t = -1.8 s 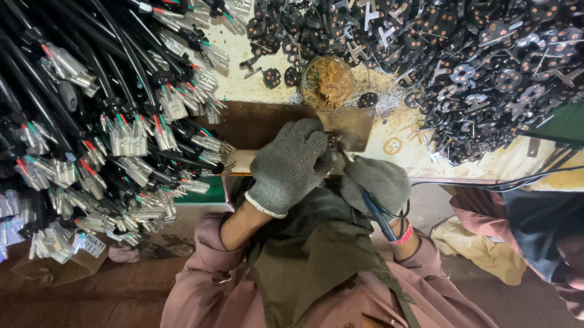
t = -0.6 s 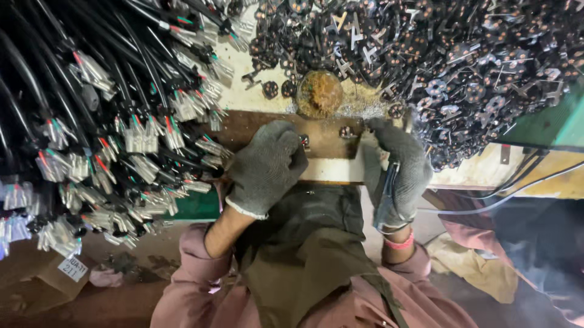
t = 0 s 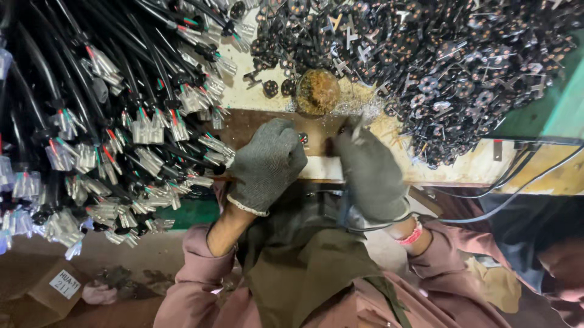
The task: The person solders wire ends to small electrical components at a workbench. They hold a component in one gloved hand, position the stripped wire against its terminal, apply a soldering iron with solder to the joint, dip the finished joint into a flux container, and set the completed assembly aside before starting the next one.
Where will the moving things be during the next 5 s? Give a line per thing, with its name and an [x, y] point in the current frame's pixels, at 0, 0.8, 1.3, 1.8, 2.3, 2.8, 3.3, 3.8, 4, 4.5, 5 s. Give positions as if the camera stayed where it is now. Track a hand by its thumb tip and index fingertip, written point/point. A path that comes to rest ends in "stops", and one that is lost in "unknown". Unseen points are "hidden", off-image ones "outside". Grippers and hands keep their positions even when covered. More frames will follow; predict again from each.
blue-handled soldering iron: [348, 187] [372, 176] [370, 176] [373, 193] [396, 192] [386, 175] [399, 166] [383, 165] [413, 175] [370, 179] [374, 185]
black cable with round terminal disc: [303, 138] [314, 159] [316, 159] [313, 160] [316, 148] [306, 165] hidden hidden hidden hidden hidden
black cable with red and green wires: hidden hidden hidden hidden hidden hidden hidden hidden [333, 180] [315, 161] [318, 166]
left hand: [294, 142]/[291, 143] [323, 173]/[319, 139] [329, 182]/[323, 147] [322, 175]/[316, 157] [307, 157]/[308, 144] [284, 181]/[287, 161] [352, 186]/[379, 156] [246, 188]/[242, 149] [296, 203]/[307, 166] [305, 170]/[306, 164] [309, 174]/[310, 167]
right hand: [343, 152]/[339, 139] [344, 157]/[362, 142] [336, 163]/[354, 148] [337, 167]/[352, 166] [366, 163]/[373, 156] [360, 150]/[381, 143] [364, 151]/[382, 143] [368, 141]/[385, 135] [376, 149]/[361, 148] [343, 163]/[359, 149] [325, 178]/[356, 157]

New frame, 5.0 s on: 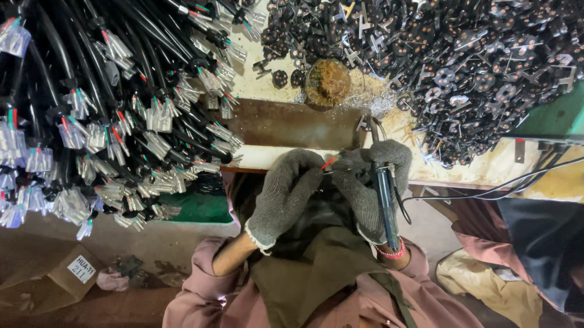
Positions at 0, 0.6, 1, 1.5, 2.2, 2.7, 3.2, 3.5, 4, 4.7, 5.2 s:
blue-handled soldering iron: [383, 187] [369, 190] [384, 188] [399, 182] [383, 171] [377, 191] [371, 192] stops
black cable with red and green wires: [327, 165] [324, 166] [334, 175] [331, 158] [326, 133] [331, 131] [334, 131] [335, 130] [334, 130] [336, 130] [330, 136]
round black terminal disc: [366, 123] [366, 123] [366, 123] [366, 123] [366, 123] [337, 130] stops
left hand: [316, 173]/[318, 166] [315, 176]/[316, 169] [327, 184]/[328, 173] [315, 145]/[312, 140] [324, 142]/[318, 138] [328, 144]/[321, 141] [332, 147]/[329, 137] [333, 148]/[332, 136] [335, 148]/[330, 140] [334, 155]/[332, 134] [330, 149]/[328, 142]
right hand: [334, 178]/[366, 157] [331, 172]/[352, 162] [341, 174]/[360, 159] [370, 149]/[395, 140] [345, 169]/[365, 139] [357, 182]/[364, 170] [346, 177]/[357, 164] [346, 179]/[357, 164] [346, 184]/[357, 168] [346, 172]/[355, 161] [346, 180]/[357, 165]

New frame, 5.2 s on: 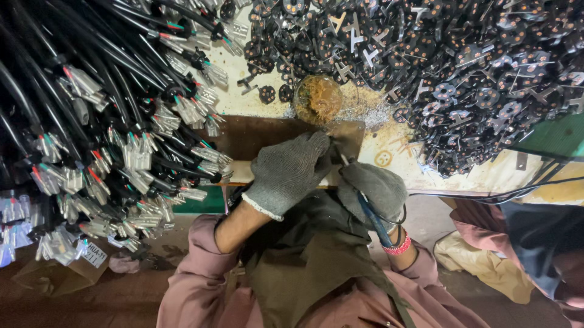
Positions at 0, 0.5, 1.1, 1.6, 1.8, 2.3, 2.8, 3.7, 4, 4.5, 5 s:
blue-handled soldering iron: [363, 200] [419, 207] [387, 182] [363, 192] [372, 193] [388, 184] [393, 194] [360, 183] [363, 184] [360, 184] [380, 199]
black cable with red and green wires: [324, 143] [317, 150] [329, 152] [323, 152] [315, 158] [327, 169] [315, 149] [327, 165] [330, 155] stops
round black terminal disc: [331, 138] [321, 149] [331, 150] [327, 148] [321, 146] [317, 142] [309, 132] [328, 150] stops
left hand: [325, 156]/[322, 148] [317, 161]/[316, 152] [329, 163]/[323, 153] [318, 159]/[315, 153] [318, 170]/[316, 155] [323, 176]/[323, 168] [311, 156]/[311, 149] [324, 177]/[322, 165] [320, 163]/[321, 151] [322, 156]/[318, 145] [323, 155]/[319, 148]
right hand: [341, 186]/[352, 173] [396, 178]/[400, 169] [355, 169]/[362, 156] [327, 175]/[331, 164] [331, 170]/[343, 167] [349, 164]/[365, 153] [357, 165]/[385, 163] [338, 169]/[349, 152] [337, 154]/[346, 147] [338, 158]/[339, 145] [350, 181]/[364, 166]

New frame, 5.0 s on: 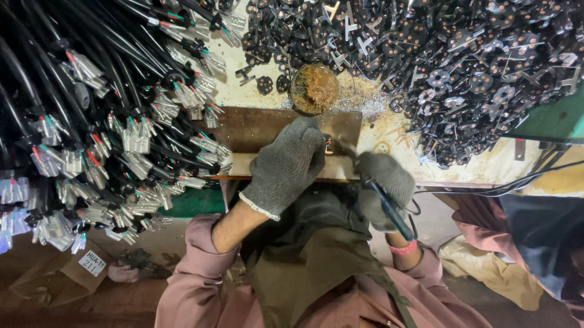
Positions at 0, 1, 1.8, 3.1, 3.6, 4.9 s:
blue-handled soldering iron: [379, 191] [368, 196] [360, 199] [365, 199] [387, 193] [416, 181]
black cable with red and green wires: [326, 146] [325, 143] [327, 144] [325, 145] [314, 140] [302, 136]
round black terminal disc: [328, 143] [328, 140] [329, 142] [327, 143] [317, 138] [304, 133]
left hand: [321, 148]/[317, 140] [322, 154]/[320, 140] [323, 160]/[320, 145] [322, 157]/[319, 145] [308, 148]/[305, 140] [296, 134]/[291, 138]
right hand: [349, 174]/[362, 158] [343, 183]/[349, 172] [341, 187]/[343, 175] [347, 184]/[350, 172] [378, 172]/[382, 160] [408, 160]/[399, 143]

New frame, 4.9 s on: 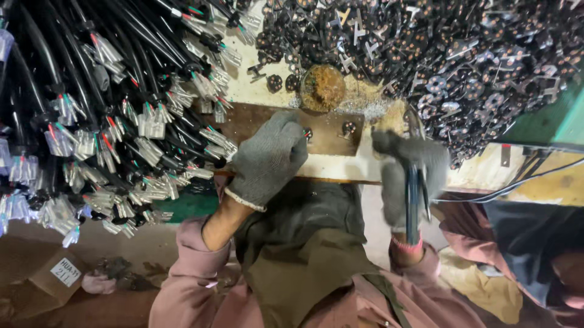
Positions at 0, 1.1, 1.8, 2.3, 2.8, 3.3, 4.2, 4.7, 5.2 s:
blue-handled soldering iron: [412, 182] [410, 170] [391, 171] [417, 177] [386, 184] [361, 194] [374, 182] [377, 183] [385, 182]
black cable with red and green wires: [305, 137] [427, 110] hidden hidden hidden hidden hidden hidden hidden
black cable with red and green wires: hidden hidden hidden [359, 170] [317, 157] [318, 161] [325, 172] [324, 170] [337, 173]
left hand: [299, 134]/[295, 138] [346, 158]/[355, 133] [181, 120]/[172, 106] [290, 207]/[295, 184] [304, 168]/[304, 160] [309, 173]/[310, 167] [316, 180]/[319, 170] [320, 183]/[320, 171] [330, 178]/[330, 172]
right hand: [404, 163]/[396, 147] [369, 155]/[368, 162] [369, 149]/[371, 150] [370, 163]/[385, 145] [354, 168]/[370, 158] [325, 176]/[354, 159] [333, 175]/[363, 151] [336, 168]/[362, 152] [344, 172]/[349, 164]

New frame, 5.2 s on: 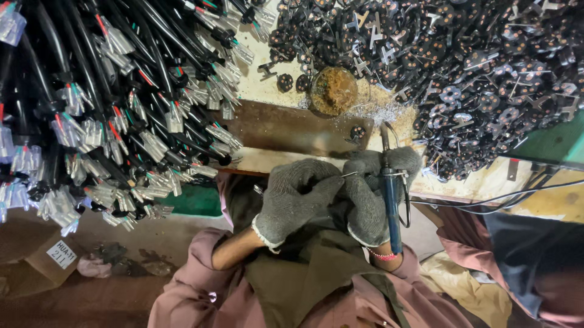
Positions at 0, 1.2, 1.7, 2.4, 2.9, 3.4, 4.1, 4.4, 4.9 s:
blue-handled soldering iron: [389, 190] [374, 203] [361, 205] [367, 203] [365, 204] [369, 200] [363, 204] [369, 205] [395, 191]
black cable with red and green wires: [341, 177] [326, 143] [328, 139] [329, 137] [329, 136] [330, 137] [328, 138] [329, 137] [333, 139]
round black terminal disc: [358, 133] [331, 143] [332, 143] [332, 142] [332, 140] [332, 143] [331, 144] [330, 142] [336, 145]
left hand: [335, 183]/[334, 176] [324, 151]/[316, 151] [328, 153]/[317, 153] [326, 156]/[323, 147] [327, 156]/[322, 148] [328, 157]/[322, 147] [330, 158]/[320, 153] stops
right hand: [349, 176]/[353, 168] [361, 183]/[374, 165] [344, 185]/[351, 175] [345, 185]/[354, 175] [343, 187]/[352, 176] [340, 185]/[347, 176] [342, 187]/[352, 177] [343, 186]/[354, 174] [370, 177]/[385, 167]

